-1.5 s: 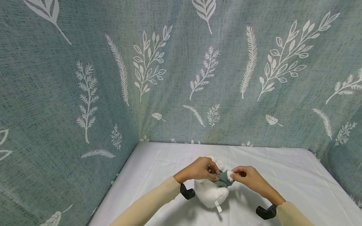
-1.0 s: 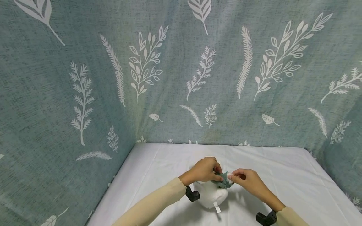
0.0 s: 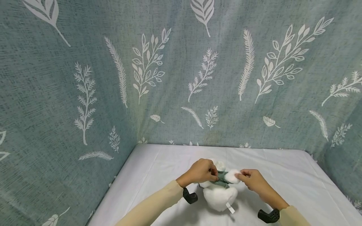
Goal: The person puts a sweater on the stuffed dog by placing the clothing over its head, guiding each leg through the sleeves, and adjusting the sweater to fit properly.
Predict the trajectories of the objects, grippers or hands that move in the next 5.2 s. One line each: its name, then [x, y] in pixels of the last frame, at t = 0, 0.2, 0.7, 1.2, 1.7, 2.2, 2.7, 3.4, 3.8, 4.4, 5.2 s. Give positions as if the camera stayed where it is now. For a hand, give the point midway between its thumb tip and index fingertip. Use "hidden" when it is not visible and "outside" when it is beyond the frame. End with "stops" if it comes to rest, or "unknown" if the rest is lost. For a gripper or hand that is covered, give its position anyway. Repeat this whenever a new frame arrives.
white stuffed dog: [219, 190] [220, 189] [220, 190] [222, 191] [224, 191] [228, 190] stops
small green sweater: [222, 178] [221, 177] [223, 178] [222, 179] [227, 178] [233, 176] [229, 176] [230, 176] [230, 174] [228, 173] [229, 176]
left hand: [213, 178] [212, 178] [216, 176] [215, 177] [219, 170] [219, 173] [214, 179] [217, 181] [220, 177] stops
right hand: [230, 175] [229, 174] [225, 176] [232, 179] [236, 184] [243, 191] [247, 197] [240, 181] [230, 178] [223, 178] [225, 174]

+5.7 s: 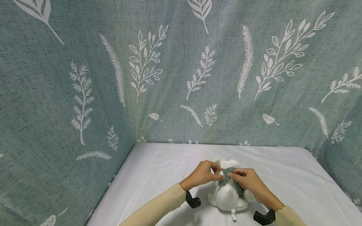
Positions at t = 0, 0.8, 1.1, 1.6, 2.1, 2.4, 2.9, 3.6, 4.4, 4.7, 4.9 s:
white stuffed dog: [228, 188] [228, 189] [226, 189] [226, 189] [225, 189] [223, 188] [223, 188] [217, 188] [217, 185] stops
small green sweater: [227, 174] [229, 175] [231, 177] [232, 175] [229, 176] [228, 176] [224, 176] [218, 177] [218, 175] stops
left hand: [219, 175] [218, 173] [216, 168] [218, 174] [214, 172] [210, 169] [212, 171] [208, 170] [202, 169] stops
right hand: [223, 173] [227, 179] [231, 184] [227, 180] [228, 181] [228, 180] [224, 177] [216, 187] [226, 177] [222, 177] [221, 176]

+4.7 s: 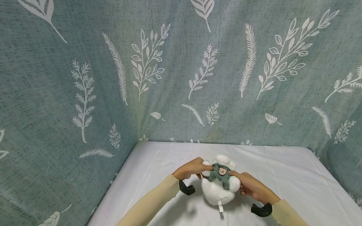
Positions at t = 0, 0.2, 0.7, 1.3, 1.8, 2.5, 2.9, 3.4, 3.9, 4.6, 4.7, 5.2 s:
white stuffed dog: [219, 183] [219, 181] [221, 160] [218, 166] [218, 170] [218, 171] [218, 171] [219, 173] [220, 175] [220, 176] [219, 176] [222, 179]
small green sweater: [221, 174] [220, 172] [220, 170] [218, 178] [216, 183] [217, 184] [218, 185] [219, 185] stops
left hand: [205, 169] [207, 169] [208, 164] [206, 171] [207, 175] [205, 174] [203, 162] [221, 159] [225, 162] [223, 166] [223, 164] [222, 163]
right hand: [224, 176] [223, 175] [222, 166] [221, 167] [220, 171] [223, 174] [228, 174] [231, 175] stops

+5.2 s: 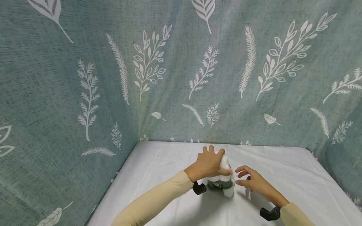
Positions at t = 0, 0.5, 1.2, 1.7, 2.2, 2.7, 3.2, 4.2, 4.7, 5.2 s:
white stuffed dog: [222, 178] [221, 175] [217, 177] [216, 177] stops
left hand: [222, 162] [220, 163] [217, 165] [218, 164] [216, 165] stops
right hand: [230, 175] [231, 173] [228, 169] [222, 171] [227, 174] [231, 177] [222, 170] [221, 171] [227, 182] [234, 190]

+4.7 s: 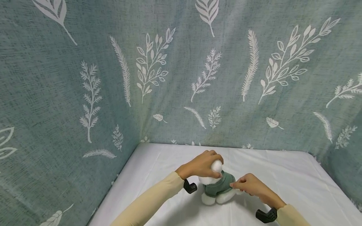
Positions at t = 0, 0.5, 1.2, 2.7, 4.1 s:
white stuffed dog: [217, 182] [216, 183] [216, 182] [216, 179] [221, 171]
left hand: [217, 170] [216, 169] [216, 169] [203, 172] [209, 174]
right hand: [230, 186] [236, 194] [232, 181] [211, 193] [224, 173]

